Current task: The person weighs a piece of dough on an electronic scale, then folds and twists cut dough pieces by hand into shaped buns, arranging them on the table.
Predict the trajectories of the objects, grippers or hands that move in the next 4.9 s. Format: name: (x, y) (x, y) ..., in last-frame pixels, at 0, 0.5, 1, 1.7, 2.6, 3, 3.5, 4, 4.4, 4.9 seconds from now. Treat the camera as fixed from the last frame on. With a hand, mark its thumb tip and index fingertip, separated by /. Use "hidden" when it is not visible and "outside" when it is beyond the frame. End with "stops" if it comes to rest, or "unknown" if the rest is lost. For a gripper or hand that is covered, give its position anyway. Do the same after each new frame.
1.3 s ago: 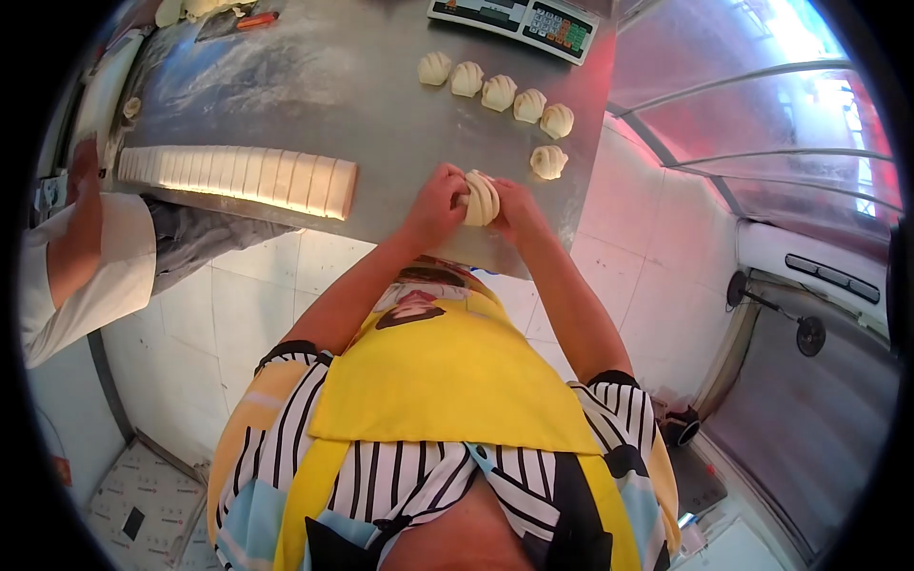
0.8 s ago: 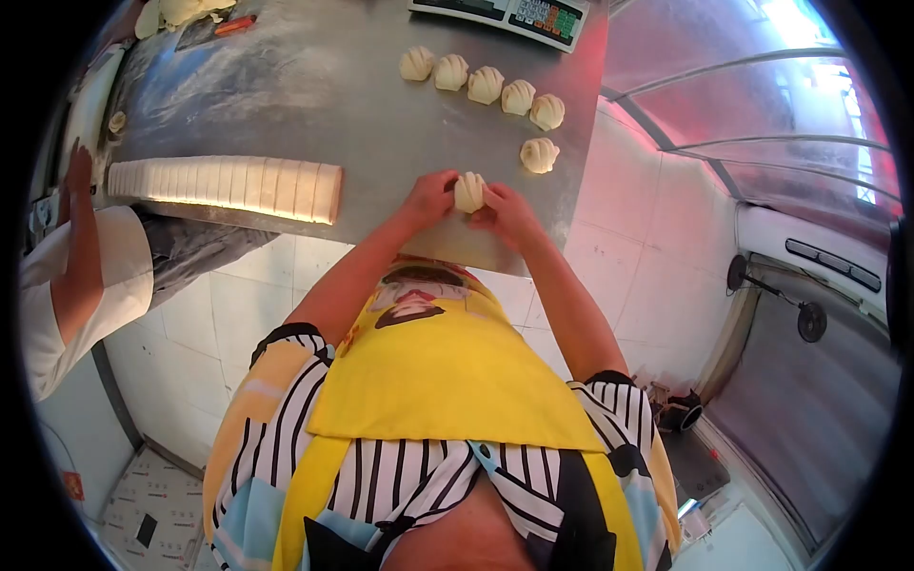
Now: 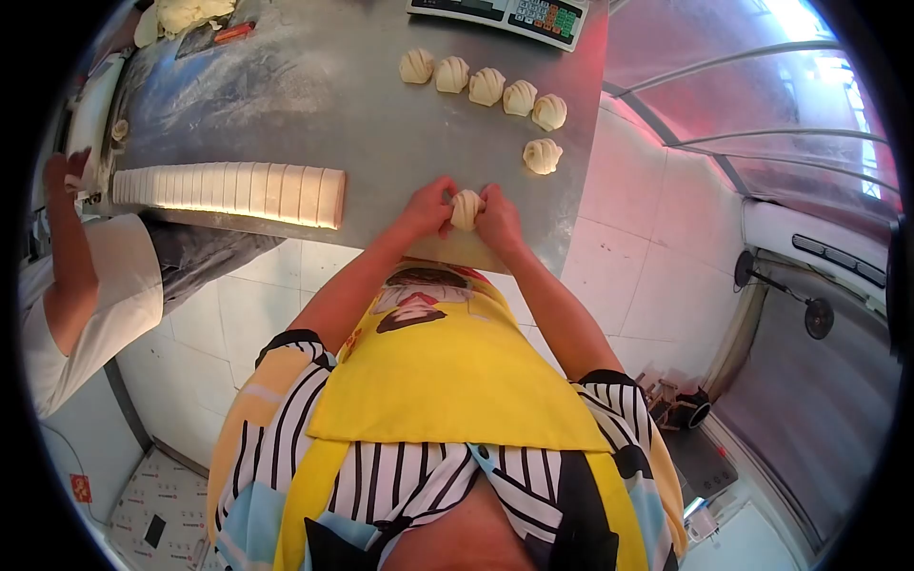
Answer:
twisted dough bun: (466, 210) (510, 142) stops
pale layered dough piece: (331, 198) (331, 198) (331, 198) (419, 188) (430, 204) (448, 209) (438, 198) (445, 212) (444, 212) (458, 151)
left hand: (455, 207)/(454, 198) (496, 139)/(496, 131) (408, 228)/(411, 225) (398, 191)/(408, 181) (423, 194)/(424, 185) (434, 212)/(436, 198) (431, 201)/(430, 195) (434, 215)/(430, 205) (431, 213)/(427, 204) (444, 153)/(440, 150)
right hand: (479, 210)/(485, 198) (533, 217)/(538, 209) (363, 184)/(374, 165) (424, 194)/(434, 177) (444, 232)/(435, 200) (452, 185)/(448, 190) (449, 194)/(448, 202) (456, 213)/(461, 204) (454, 215)/(463, 205) (485, 195)/(485, 194)

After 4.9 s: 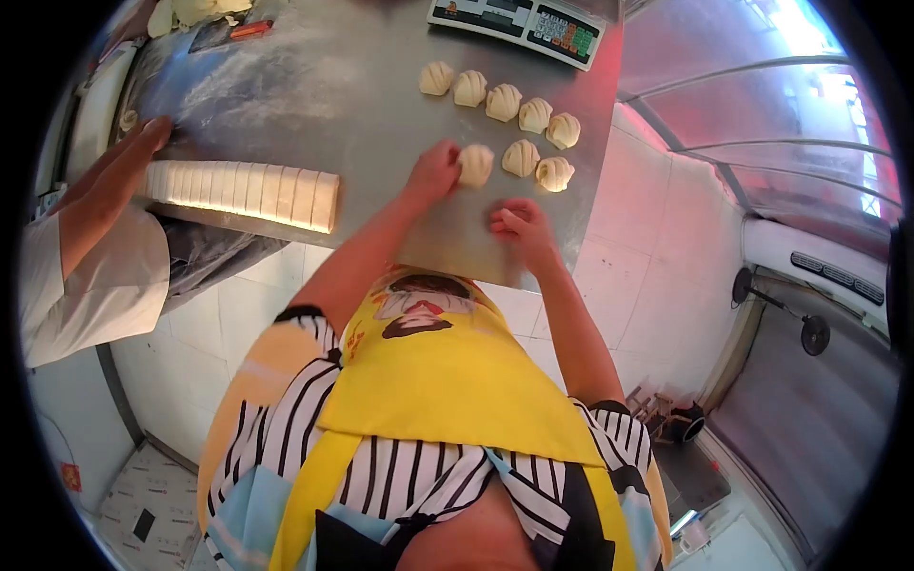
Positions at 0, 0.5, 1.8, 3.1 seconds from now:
pale layered dough piece: (474, 166) (485, 142) stops
pale layered dough piece: (326, 203) (326, 203) (449, 219) (461, 216)
left hand: (461, 167)/(456, 164) (395, 210)/(404, 201) (437, 201)/(437, 196) (454, 216)/(450, 208)
right hand: (500, 211)/(499, 209) (362, 186)/(373, 169) (456, 225)/(449, 210) (472, 219)/(474, 215)

